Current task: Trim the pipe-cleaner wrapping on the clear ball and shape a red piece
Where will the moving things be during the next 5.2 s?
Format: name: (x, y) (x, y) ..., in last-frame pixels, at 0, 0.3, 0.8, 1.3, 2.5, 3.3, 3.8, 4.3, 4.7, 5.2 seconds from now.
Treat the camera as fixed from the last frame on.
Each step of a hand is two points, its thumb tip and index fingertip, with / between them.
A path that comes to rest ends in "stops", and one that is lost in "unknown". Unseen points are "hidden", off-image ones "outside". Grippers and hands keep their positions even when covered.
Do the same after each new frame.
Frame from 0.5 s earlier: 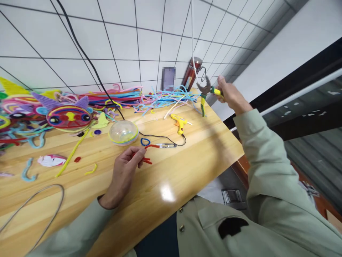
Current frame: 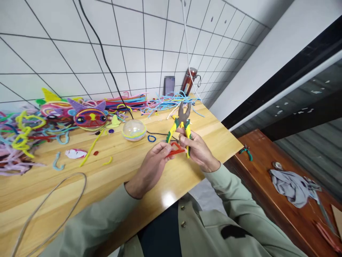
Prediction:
pliers with yellow and green handles: (182, 124) (162, 120) (168, 125) (155, 130) (158, 126) (159, 127) (159, 128) (159, 128) (188, 129) (200, 129)
bent red pipe cleaner: (175, 148) (170, 143) (139, 113) (141, 114) (149, 123) (150, 125) stops
left hand: (175, 145)/(170, 151) (163, 141)/(163, 145) (132, 118)/(137, 121) (135, 118)/(139, 122) (143, 122)/(149, 125) (144, 123)/(150, 126) (145, 122)/(150, 125) (146, 123)/(150, 126) (149, 124)/(150, 126) (154, 124)/(150, 128)
right hand: (179, 140)/(176, 134) (163, 143)/(159, 136) (165, 137)/(162, 138) (153, 143)/(150, 138) (154, 142)/(152, 141) (155, 141)/(155, 140) (156, 140)/(159, 140) (158, 138)/(157, 135) (186, 137)/(185, 131) (199, 133)/(204, 129)

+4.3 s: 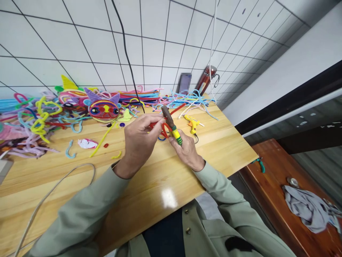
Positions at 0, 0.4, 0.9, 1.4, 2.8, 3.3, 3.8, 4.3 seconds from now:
pliers with yellow and green handles: (173, 128) (202, 132) (213, 132) (214, 135) stops
bent red pipe cleaner: (166, 127) (167, 125) (166, 125) (168, 135) (172, 134) (174, 138) stops
left hand: (161, 121)/(165, 125) (164, 123)/(165, 125) (171, 123)/(165, 128) (167, 128)/(169, 133) (170, 129)/(173, 131) (172, 132)/(173, 135) stops
right hand: (169, 137)/(169, 134) (199, 140)/(197, 133) (211, 136)/(216, 132) (170, 126)/(168, 128) (188, 115)/(189, 114) (176, 132)/(176, 134) (178, 130)/(177, 131) (176, 132)/(174, 131)

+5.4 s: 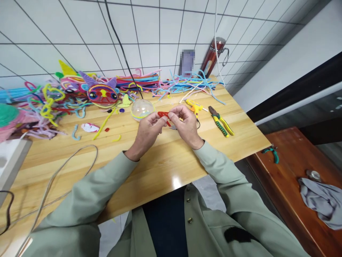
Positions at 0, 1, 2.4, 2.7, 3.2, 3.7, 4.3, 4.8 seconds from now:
left hand: (169, 118)/(166, 122) (159, 118)/(160, 124) (165, 115)/(165, 118) (164, 115)/(164, 122) (159, 110)/(158, 116) (162, 113)/(161, 114) (162, 113)/(161, 119) (167, 125)/(165, 122)
right hand: (167, 112)/(170, 114) (167, 114)/(168, 119) (164, 118)/(167, 121) (163, 119)/(168, 121) (171, 110)/(171, 115) (165, 119)/(169, 123) (165, 120)/(169, 123) (169, 121)/(172, 121)

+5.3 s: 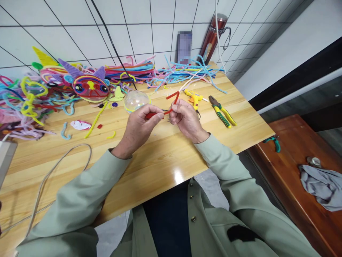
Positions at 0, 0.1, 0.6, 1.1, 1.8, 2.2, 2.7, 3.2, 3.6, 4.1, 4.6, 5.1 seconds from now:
pliers with yellow and green handles: (220, 110) (220, 110) (220, 110) (218, 109) (242, 97) (164, 98) (145, 96) (150, 100) (150, 101) (152, 103) (152, 104) (154, 105)
bent red pipe cleaner: (174, 101) (176, 99) (173, 101) (164, 95) (151, 76) (128, 40) (108, 33) (130, 57) (131, 60) (139, 71) (140, 72) (142, 71)
left hand: (163, 114)/(161, 117) (164, 115)/(162, 118) (162, 116)/(163, 118) (156, 113)/(157, 118) (143, 101)/(145, 104) (124, 80)/(126, 84) (107, 72)/(113, 81) (121, 85)/(123, 98) (124, 87)/(123, 101) (130, 91)/(126, 106) stops
right hand: (170, 106)/(174, 109) (170, 106)/(174, 110) (165, 107)/(171, 113) (213, 116)/(218, 109) (239, 107)/(231, 104) (164, 121)/(165, 126) (150, 117)/(149, 115) (154, 116)/(155, 117) (155, 117)/(156, 118) (156, 118)/(155, 118) (157, 118)/(155, 116) (158, 117)/(155, 113)

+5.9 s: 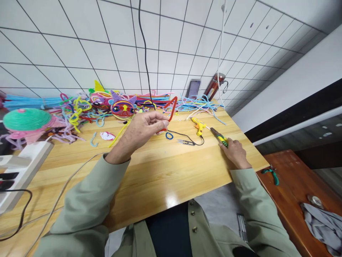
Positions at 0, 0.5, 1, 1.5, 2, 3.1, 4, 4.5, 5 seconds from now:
bent red pipe cleaner: (173, 105) (181, 119) (181, 121) (183, 124) (179, 125) (187, 127) (175, 135) (167, 145) (160, 145)
short V-shaped red pipe cleaner piece: hidden hidden hidden hidden (169, 133) (183, 145) (142, 133) (126, 129) (126, 129)
left hand: (170, 124)/(167, 124) (173, 133)/(169, 137) (176, 135)/(173, 138) (182, 137)/(177, 140) (182, 134)/(177, 137) (185, 139)/(181, 142) (129, 124)/(129, 125) (173, 141)/(166, 148) (161, 139)/(158, 150)
right hand: (221, 143)/(227, 140) (182, 117)/(177, 118) (180, 119)/(175, 127) (180, 121)/(179, 130) (178, 125)/(179, 131) (185, 126)/(189, 133) (175, 137)/(178, 141) (168, 144)/(171, 147) (164, 146)/(166, 149)

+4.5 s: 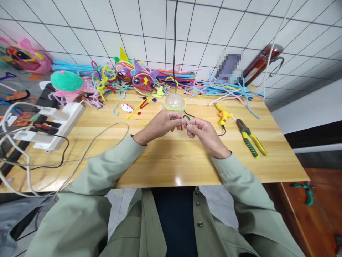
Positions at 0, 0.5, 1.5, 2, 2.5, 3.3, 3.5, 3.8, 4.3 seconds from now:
bent red pipe cleaner: (182, 126) (175, 126) (176, 131) (177, 129) (176, 127) (177, 127) (177, 127) (178, 128) (183, 131)
left hand: (190, 123)/(181, 129) (177, 120)/(172, 131) (178, 125)/(174, 133) (178, 125)/(174, 133) (180, 128)/(182, 125) (176, 121)/(180, 126) (179, 125)/(179, 129) (180, 128)/(173, 135) (183, 135)/(178, 139)
right hand: (184, 125)/(186, 130) (179, 127)/(180, 132) (179, 130)/(179, 133) (181, 126)/(181, 126) (181, 126)/(180, 126) (180, 125)/(183, 130) (180, 127)/(182, 132) (182, 124)/(179, 128) (182, 123)/(184, 126)

